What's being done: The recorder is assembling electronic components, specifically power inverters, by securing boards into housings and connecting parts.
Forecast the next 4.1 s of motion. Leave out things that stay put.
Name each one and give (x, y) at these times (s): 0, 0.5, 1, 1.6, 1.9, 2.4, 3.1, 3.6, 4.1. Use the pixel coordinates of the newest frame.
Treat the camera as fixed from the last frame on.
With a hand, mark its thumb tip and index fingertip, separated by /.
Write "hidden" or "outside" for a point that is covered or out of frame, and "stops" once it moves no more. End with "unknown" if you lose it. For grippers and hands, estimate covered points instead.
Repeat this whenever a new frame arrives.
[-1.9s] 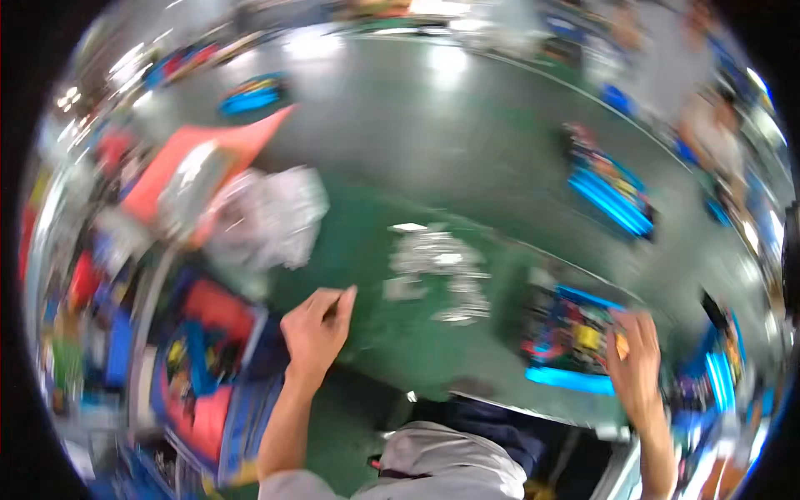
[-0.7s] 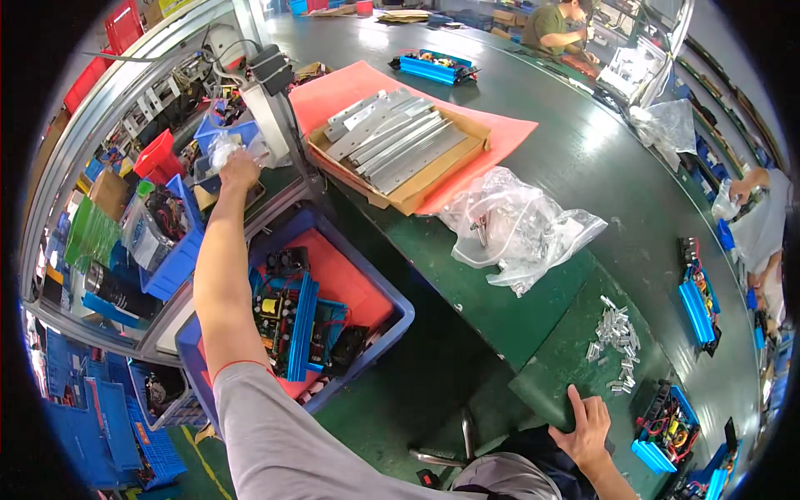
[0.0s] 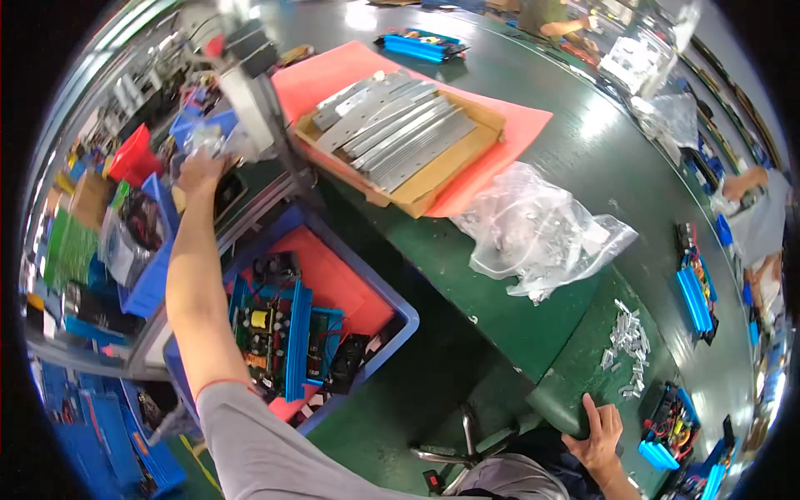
small clear plastic bag of white parts: (204, 141) (178, 130) (298, 203) (735, 251) (742, 283) (742, 283) hidden hidden hidden
open blue power inverter: (695, 290) (695, 290) (695, 290) (695, 290) (695, 290) (628, 231) (613, 223) (544, 340) (554, 326)
metal tweezers: hidden hidden hidden (737, 252) (699, 259) (679, 241) (626, 204) (359, 342) (526, 364)
left hand: (228, 154)/(206, 150) (173, 135)/(169, 149) (216, 268)/(207, 240) (742, 267)/(734, 260) (701, 264)/(686, 267) (667, 254)/(655, 264) (625, 220)/(608, 234) (401, 352)/(401, 354) (537, 371)/(523, 346)
right hand: (562, 438)/(587, 398) (560, 438)/(584, 399) (547, 445)/(567, 400) (531, 446)/(562, 405) (592, 492)/(605, 477) (649, 480)/(640, 480) (652, 475)/(642, 476) (659, 467)/(650, 468) (603, 429)/(610, 415)

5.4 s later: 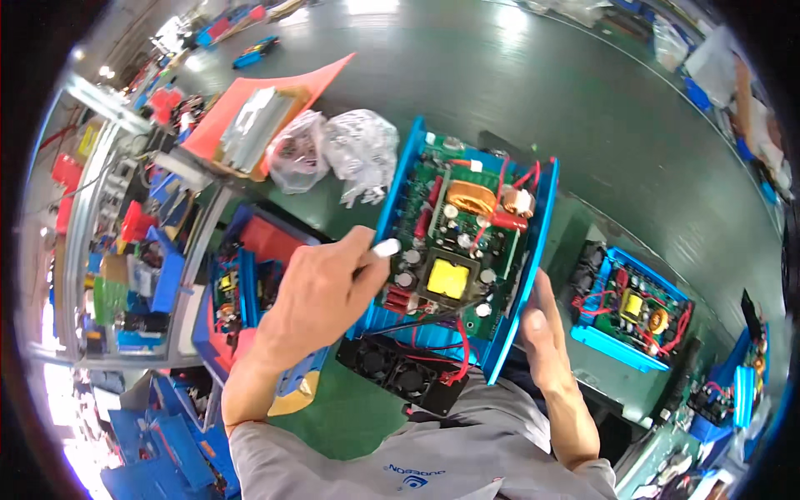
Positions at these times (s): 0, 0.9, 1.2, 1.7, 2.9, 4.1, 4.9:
open blue power inverter: (456, 256) (564, 278) (573, 285) (574, 296) (543, 307) (211, 288) (224, 296)
metal tweezers: (379, 252) (474, 212) (480, 212) (492, 236) hidden hidden hidden
left hand: (380, 254)/(356, 264) (518, 211)/(525, 200) (526, 212)/(527, 203) (515, 227)/(526, 235) (488, 277)/(503, 277) (167, 328)/(171, 334) (329, 252)/(334, 245)
right hand: (526, 313)/(526, 259) (606, 308)/(579, 280) (609, 310)/(577, 270) (619, 328)/(602, 299) (600, 342)/(583, 323) (491, 368)/(483, 348) (579, 395)/(579, 387)

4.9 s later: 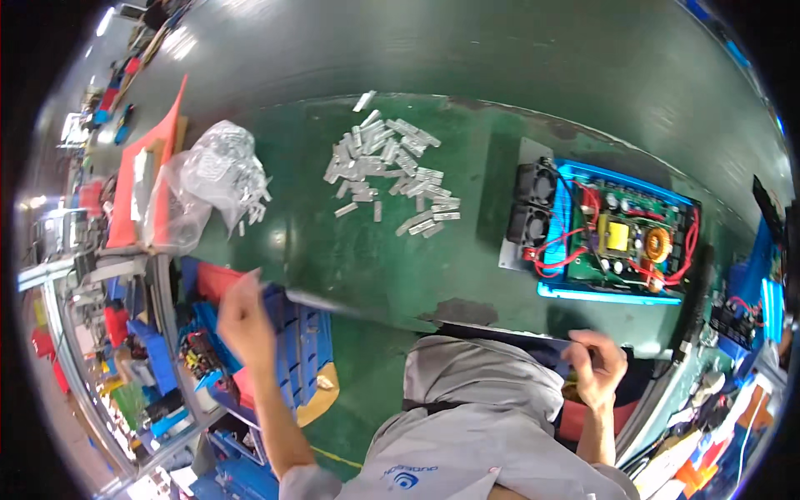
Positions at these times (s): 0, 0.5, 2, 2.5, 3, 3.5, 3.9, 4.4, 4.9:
metal tweezers: hidden hidden hidden hidden hidden (513, 323) (541, 318) (556, 283) (549, 267)
black electric screwdriver: (695, 306) (695, 306) (695, 306) (695, 306) (695, 306) (695, 306) (695, 306) (691, 295) (617, 367)
small metal clamp strip: hidden hidden hidden hidden (557, 342) (575, 340) (590, 338) hidden hidden
left hand: (243, 288)/(245, 277) (327, 215)/(323, 207) (361, 213)/(355, 208) (503, 380)/(495, 373) (521, 377)/(518, 357) (521, 340)/(522, 323) (551, 330)/(551, 310) (556, 280)/(562, 278) (562, 268)/(562, 267)
right hand: (573, 346)/(571, 337) (579, 358)/(582, 349) (547, 352)/(545, 343) (531, 363)/(531, 354) (576, 344)/(581, 326) (587, 344)/(584, 335) (588, 341)/(593, 329) (677, 327)/(698, 320) (593, 392)/(598, 372)

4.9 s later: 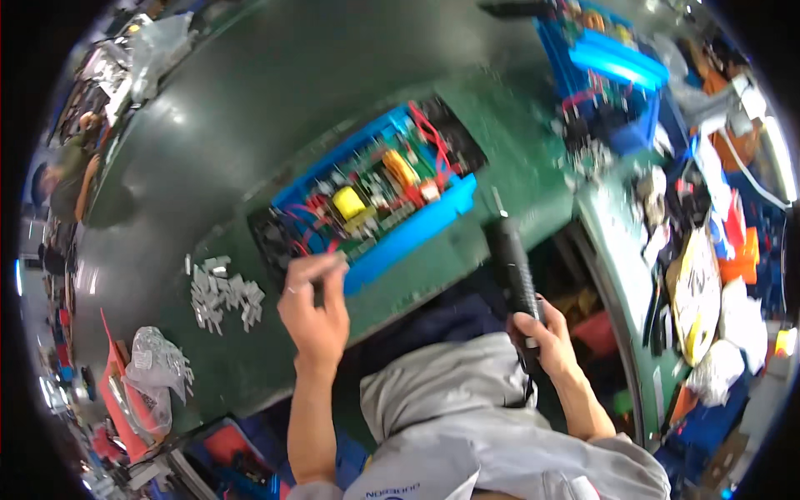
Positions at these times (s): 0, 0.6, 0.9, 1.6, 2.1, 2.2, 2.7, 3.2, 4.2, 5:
metal tweezers: (315, 278) (306, 263) (308, 262) (311, 287) (329, 285) (342, 281) (341, 296) (345, 294) (388, 304) hidden
black electric screwdriver: (516, 278) (431, 328) (436, 332) (425, 338) (453, 342) (469, 343) (468, 350) (460, 350) (459, 355) (552, 227)
left hand: (329, 268)/(327, 268) (324, 256)/(319, 247) (328, 254)/(319, 245) (325, 275)/(324, 270) (342, 274)/(339, 268) (354, 272)/(345, 261) (357, 283)/(346, 266) (357, 283)/(350, 269) (358, 299)/(362, 265) (341, 161)/(319, 178)
right hand: (512, 319)/(509, 298) (438, 370)/(445, 339) (463, 331)/(431, 347) (461, 348)/(440, 368) (483, 339)/(456, 372) (498, 331)/(459, 369) (499, 334)/(455, 378) (474, 374)/(454, 377) (486, 349)/(456, 374) (544, 267)/(556, 239)

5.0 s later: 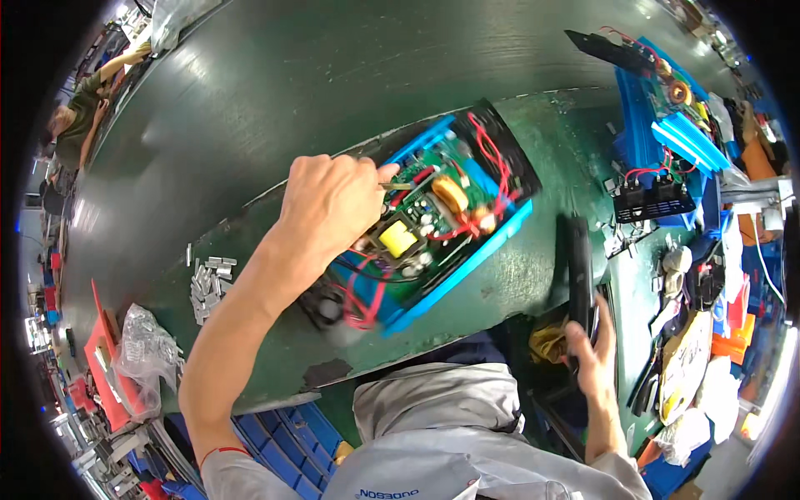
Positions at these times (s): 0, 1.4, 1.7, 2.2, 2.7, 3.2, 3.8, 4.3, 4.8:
open blue power inverter: (419, 225) (444, 209) (435, 206) stops
metal tweezers: hidden (274, 336) (286, 331) (332, 317) (402, 294) (407, 295) (379, 245) (405, 235) (407, 235)
black electric screwdriver: (580, 287) (586, 213) (586, 213) (586, 213) (586, 213) (586, 213) (577, 241) (485, 343) (484, 336)
small metal clamp strip: hidden (273, 319) (305, 318) (378, 314) (479, 304) (486, 305) hidden hidden hidden
left hand: (385, 176)/(354, 189) (268, 335)/(263, 328) (267, 328)/(259, 323) (423, 331)/(415, 324) (430, 305)/(422, 282) (437, 306)/(425, 288) (404, 246)/(396, 234) (423, 230)/(413, 216) (431, 232)/(417, 216)
right hand: (564, 328)/(579, 297) (516, 256)/(505, 239) (525, 256)/(521, 238) (474, 312)/(470, 307) (488, 305)/(477, 291) (493, 309)/(486, 291) (566, 276)/(603, 244) (480, 392)/(489, 355) (493, 379)/(482, 354)

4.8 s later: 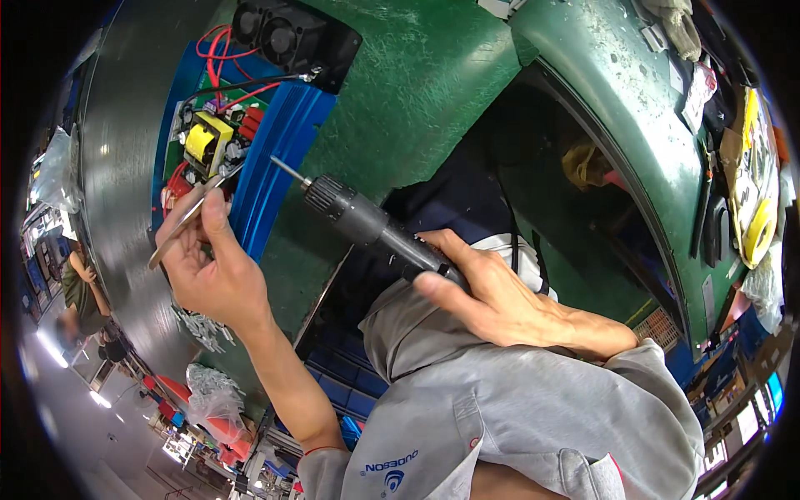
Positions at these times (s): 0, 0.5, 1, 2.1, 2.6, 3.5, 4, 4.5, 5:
metal tweezers: (191, 219) (188, 217) (285, 240) (353, 221) (299, 272) (256, 319) hidden hidden hidden
black electric screwdriver: (381, 235) (391, 234) (443, 254) (433, 253) (475, 205) (448, 226) (359, 285) (353, 278) (379, 296)
left hand: (206, 194)/(191, 193) (213, 190)/(199, 188) (254, 210)/(228, 206) (281, 219)/(260, 176) (285, 194)/(267, 171) (207, 342)/(206, 341) (192, 260)/(190, 239) (209, 240)/(202, 232) (239, 249)/(232, 243)
right hand: (422, 289)/(416, 249) (452, 222)/(417, 258) (496, 225)/(451, 305) (493, 244)/(446, 278) (522, 192)/(470, 231) (490, 241)/(467, 244) (408, 297)/(392, 276) (396, 288)/(386, 275) (420, 280)/(397, 314)

